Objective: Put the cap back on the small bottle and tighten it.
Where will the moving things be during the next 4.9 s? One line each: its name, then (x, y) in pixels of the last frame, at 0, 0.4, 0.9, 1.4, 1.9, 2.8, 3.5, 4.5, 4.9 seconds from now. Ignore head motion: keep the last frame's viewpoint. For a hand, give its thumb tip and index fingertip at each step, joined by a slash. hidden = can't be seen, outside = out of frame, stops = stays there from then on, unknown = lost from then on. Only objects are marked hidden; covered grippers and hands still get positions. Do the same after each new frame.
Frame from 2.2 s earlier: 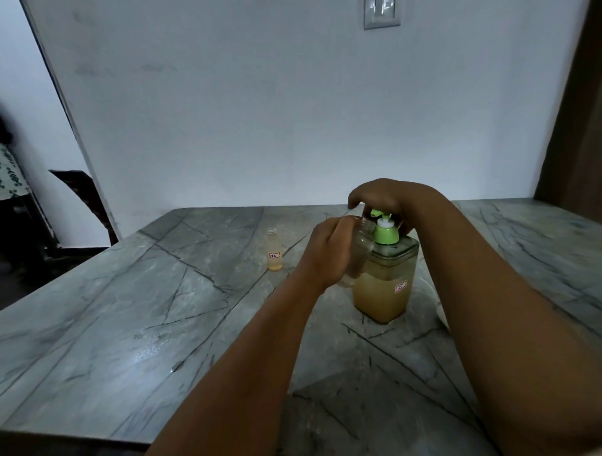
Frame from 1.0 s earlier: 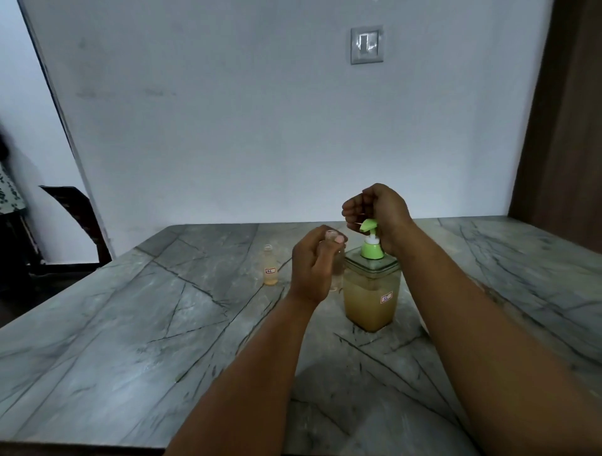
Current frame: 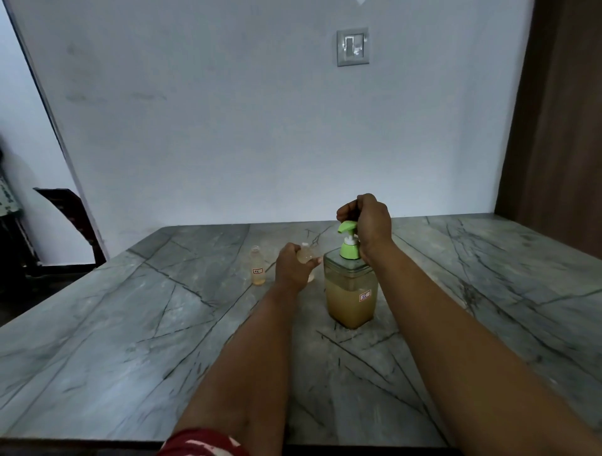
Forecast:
sanitizer dispenser with green pump: (351, 288) (351, 288) (358, 289) (380, 250) (414, 249) (409, 249) stops
blue spray cap with tube: hidden hidden hidden hidden (421, 317) (419, 317) (311, 232) (264, 236) (262, 244)
left hand: (318, 259)/(301, 254) (316, 261)/(286, 242) (328, 262)/(312, 269) (380, 236)/(367, 223) (409, 234)/(406, 223) (336, 270)/(315, 248) (266, 267)/(235, 256) (271, 272)/(260, 266) (271, 273)/(259, 263)
right hand: (360, 201)/(338, 215) (371, 192)/(353, 204) (374, 246)/(365, 258) (399, 225)/(391, 237) (435, 221)/(428, 236) (426, 319)/(412, 299) (295, 241)/(299, 235) (261, 243)/(255, 233) (259, 244)/(253, 237)

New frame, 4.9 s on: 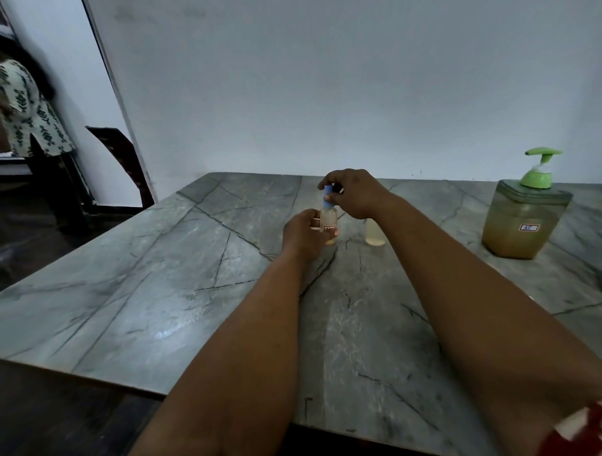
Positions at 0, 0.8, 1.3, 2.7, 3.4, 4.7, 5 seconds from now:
left hand: (339, 230)/(324, 217) (339, 233)/(323, 221) (338, 234)/(323, 223) (337, 234)/(325, 220) (337, 233)/(325, 223) (340, 234)/(323, 224) (332, 218)/(293, 193)
right hand: (330, 194)/(322, 186) (328, 202)/(319, 189) (330, 199)/(323, 193) (316, 205)/(336, 196) (326, 198)/(320, 161) (327, 191)/(331, 170) (441, 188)/(454, 186)

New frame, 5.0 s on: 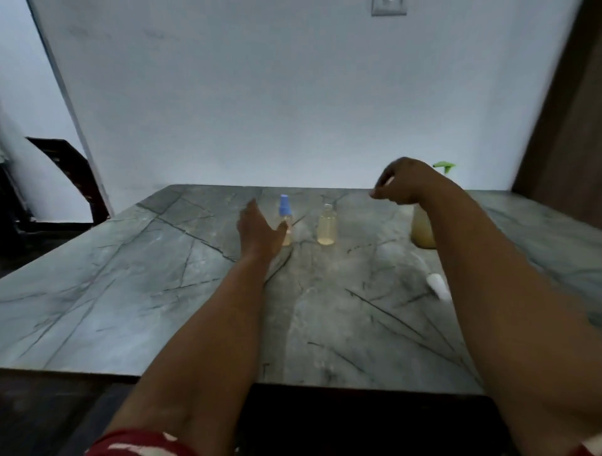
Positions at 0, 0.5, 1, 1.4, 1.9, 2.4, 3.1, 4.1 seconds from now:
white spray cap with tube: (438, 286) (438, 282) (374, 179) (353, 173) (329, 195) stops
left hand: (287, 221)/(252, 201) (330, 235)/(302, 209) (339, 229)/(310, 208) (341, 230)/(315, 205) (331, 230)/(321, 209) (332, 230)/(321, 210) (332, 230)/(319, 207) (332, 230)/(321, 212)
right hand: (369, 194)/(380, 192) (423, 278)/(434, 273) (360, 186)/(364, 178) (342, 187)/(348, 167) (329, 199)/(321, 189) (322, 200)/(319, 181) (316, 205)/(326, 186) (317, 210)/(327, 194)

